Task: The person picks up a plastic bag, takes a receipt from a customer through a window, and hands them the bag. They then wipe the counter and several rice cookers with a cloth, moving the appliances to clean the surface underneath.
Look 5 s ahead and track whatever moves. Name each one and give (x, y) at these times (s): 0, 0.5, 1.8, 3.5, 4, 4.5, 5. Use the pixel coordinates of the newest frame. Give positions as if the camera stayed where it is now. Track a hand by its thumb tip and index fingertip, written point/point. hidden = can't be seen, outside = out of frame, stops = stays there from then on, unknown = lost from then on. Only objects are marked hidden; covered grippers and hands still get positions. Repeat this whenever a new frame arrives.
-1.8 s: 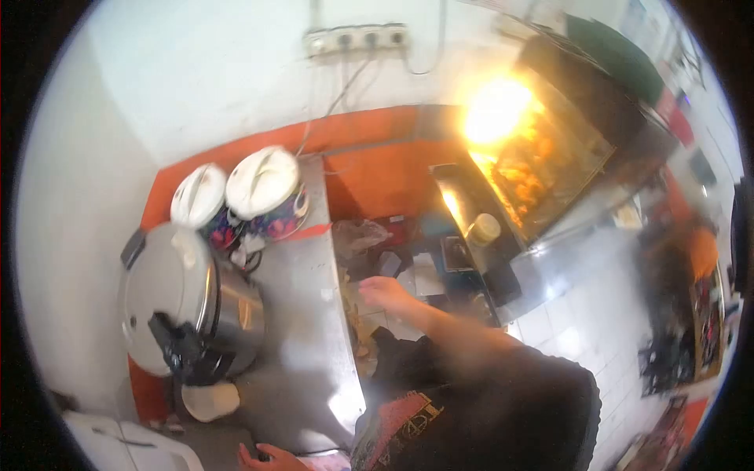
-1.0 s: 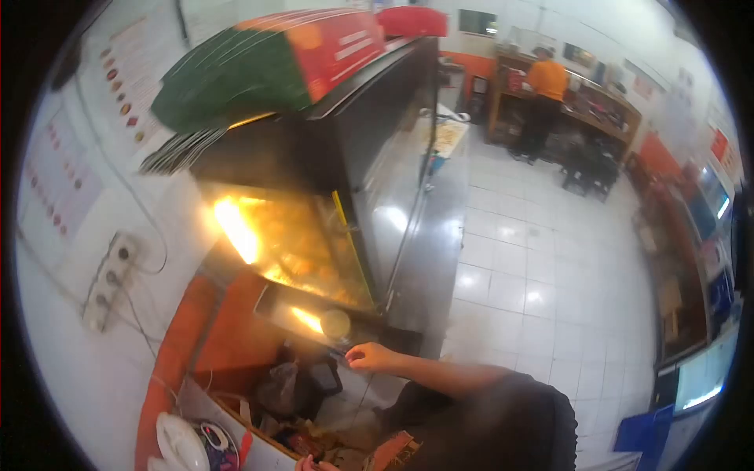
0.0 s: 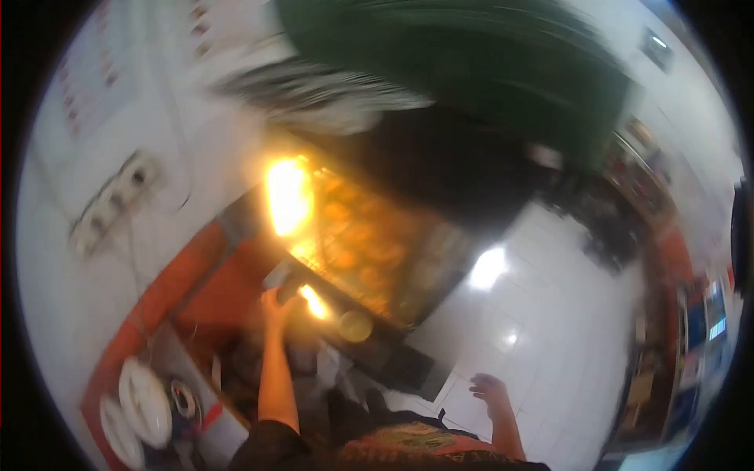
clear plastic bag: hidden hidden hidden (266, 346) (254, 364) (262, 376) (272, 391)
left hand: (298, 302)/(283, 289) (304, 303)/(298, 289) (300, 302)/(281, 280) (274, 438)/(242, 435) (264, 439)/(240, 438) unknown
right hand: (478, 382)/(475, 376) (440, 399)/(440, 393) (417, 393)/(417, 390) (271, 350)/(280, 345) (256, 373)/(256, 368) unknown

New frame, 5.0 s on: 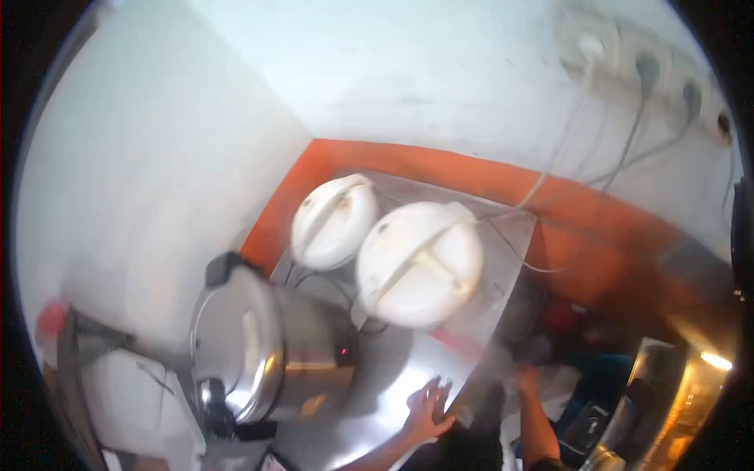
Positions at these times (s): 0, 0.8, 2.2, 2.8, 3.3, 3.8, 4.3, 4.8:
white wiping cloth: hidden hidden hidden hidden (372, 341) (352, 310) stops
left hand: (452, 420)/(441, 390) outside outside outside outside outside outside outside
right hand: (515, 367)/(517, 366) (385, 413)/(387, 403) (341, 400)/(342, 400) (337, 383)/(337, 385) (369, 348)/(370, 338) (358, 316)/(360, 303) (357, 321)/(356, 316) (363, 325)/(357, 315)

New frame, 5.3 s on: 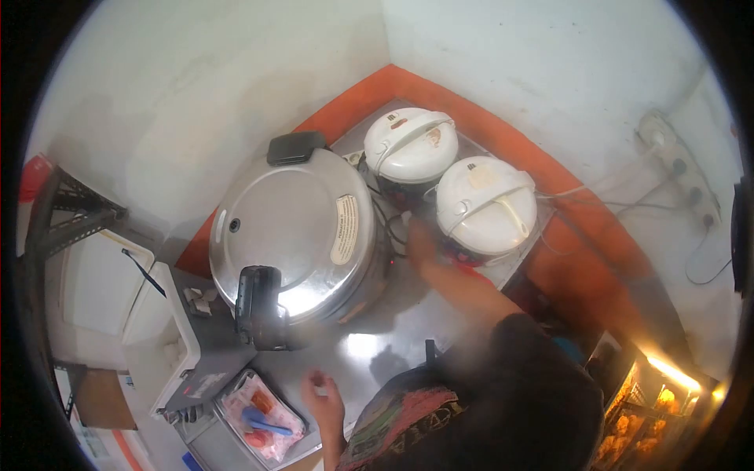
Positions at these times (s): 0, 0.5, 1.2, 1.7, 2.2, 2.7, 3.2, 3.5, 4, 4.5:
white wiping cloth: (409, 220) (445, 294) (488, 308) (417, 317) (394, 254) (373, 198) (344, 201) (380, 234) (356, 182) (380, 214)
looped black power cord: (392, 227) (392, 227) (392, 227) (422, 217) (428, 158) (337, 109) (310, 98) (317, 100) (330, 106) (334, 110)
left hand: (328, 381)/(316, 372) (235, 318)/(218, 308) (417, 303)/(422, 291) (420, 246)/(418, 241) (387, 200)/(379, 192) (317, 89)/(311, 78) (294, 73)/(289, 66) (299, 81)/(294, 73) (309, 90)/(305, 84) (312, 94)/(307, 86)
right hand: (414, 233)/(413, 225) (444, 299)/(450, 289) (483, 316)/(491, 307) (426, 329)/(411, 318) (392, 237)/(391, 227) (373, 211)/(373, 197) (352, 205)/(346, 203) (384, 243)/(381, 241) (362, 201)/(357, 185) (378, 218)/(380, 202)

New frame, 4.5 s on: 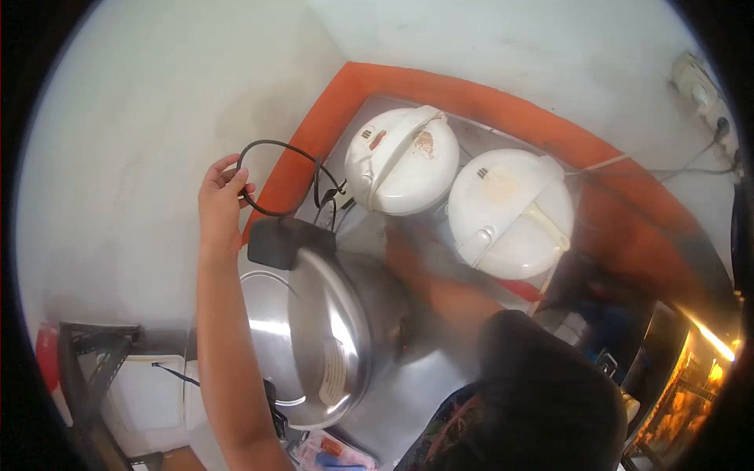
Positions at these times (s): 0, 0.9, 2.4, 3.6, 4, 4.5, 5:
white wiping cloth: (391, 250) (471, 319) (559, 245) (426, 318) (419, 310) (412, 291) (453, 278)
looped black power cord: (279, 178) (346, 206) (336, 200) (346, 203) stops
left hand: (245, 169)/(239, 157) (319, 212)/(314, 193) (313, 212)/(307, 192) (329, 220)/(328, 197) stops
right hand: (391, 247)/(388, 229) (481, 333)/(483, 318) (568, 244)/(568, 230) (430, 339)/(423, 324) (422, 324)/(418, 310) (419, 306)/(411, 288) (439, 297)/(456, 279)

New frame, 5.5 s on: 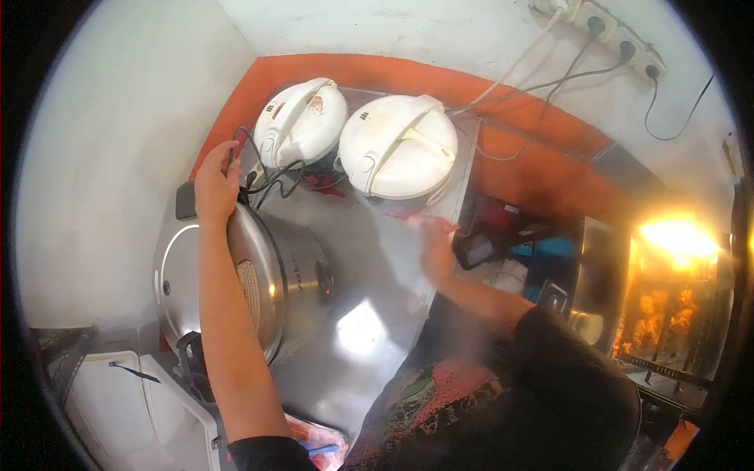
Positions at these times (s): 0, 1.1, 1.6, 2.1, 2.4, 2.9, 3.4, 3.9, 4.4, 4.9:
white wiping cloth: (422, 224) (449, 198) (487, 156) (480, 169) (487, 187) (406, 48) (291, 74) (330, 107) (301, 78) (384, 96)
small white rice cooker with brown-stained lid: (300, 126) (300, 126) (300, 126) (300, 126) (300, 126) (299, 125) (305, 142) (305, 153) stops
looped black power cord: (253, 161) (254, 160) (259, 158) (341, 206) stops
left hand: (234, 162)/(234, 144) (237, 161)/(238, 142) (245, 163)/(247, 144) (336, 199)/(332, 196) (375, 165)/(361, 154) (314, 104)/(298, 92) (293, 105)/(285, 96) (291, 116)/(282, 106) stops
right hand: (425, 243)/(421, 229) (468, 196)/(463, 187) (487, 161)/(483, 155) (487, 167)/(483, 160) (494, 183)/(491, 179) (419, 40)/(410, 36) (298, 69)/(293, 69) (335, 111)/(334, 113) (309, 76)/(306, 79) (388, 95)/(391, 99)

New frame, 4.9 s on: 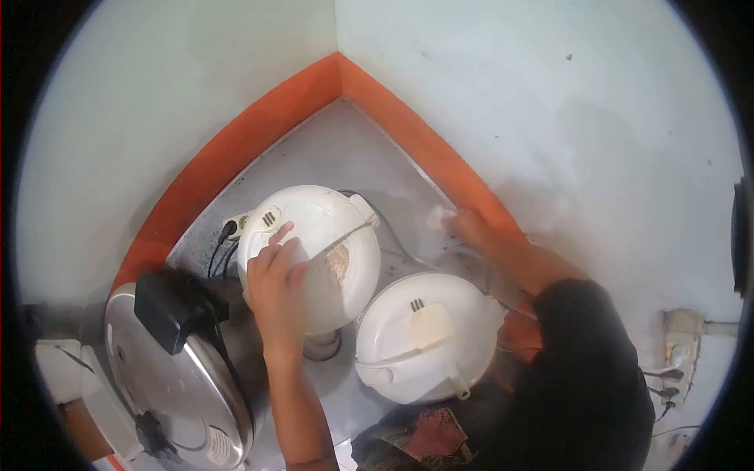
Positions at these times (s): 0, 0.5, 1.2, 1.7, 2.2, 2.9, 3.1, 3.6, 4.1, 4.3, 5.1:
white wiping cloth: (439, 218) (384, 161) (408, 147) (422, 160) (422, 266) (425, 243) (427, 257) (426, 233) (431, 233) (428, 236) (327, 247)
small white rice cooker with brown-stained lid: (310, 259) (310, 259) (331, 213) (322, 260) (320, 264) (322, 261) (316, 257) (328, 195) (344, 151) (332, 145) (313, 149)
gray power cord: (392, 235) (392, 235) (392, 235) (388, 227) (384, 220) (387, 197) (389, 211) (403, 186) (426, 183) (418, 176) hidden
left hand: (299, 271)/(292, 244) (302, 272)/(296, 243) (331, 212)/(324, 189) (322, 270)/(310, 243) (311, 277)/(306, 249) (313, 277)/(310, 247) (304, 268)/(306, 234) (320, 181)/(321, 151) (340, 134)/(348, 113) (328, 126)/(329, 112) (427, 396)/(427, 372)
right hand: (444, 223)/(444, 226) (398, 174)/(390, 166) (425, 154)/(407, 140) (433, 160)/(420, 156) (404, 259)/(405, 245) (408, 232)/(410, 225) (410, 246)/(410, 237) (413, 224)/(416, 220) (420, 216)/(424, 209) (418, 214)/(421, 208) (343, 250)/(322, 238)

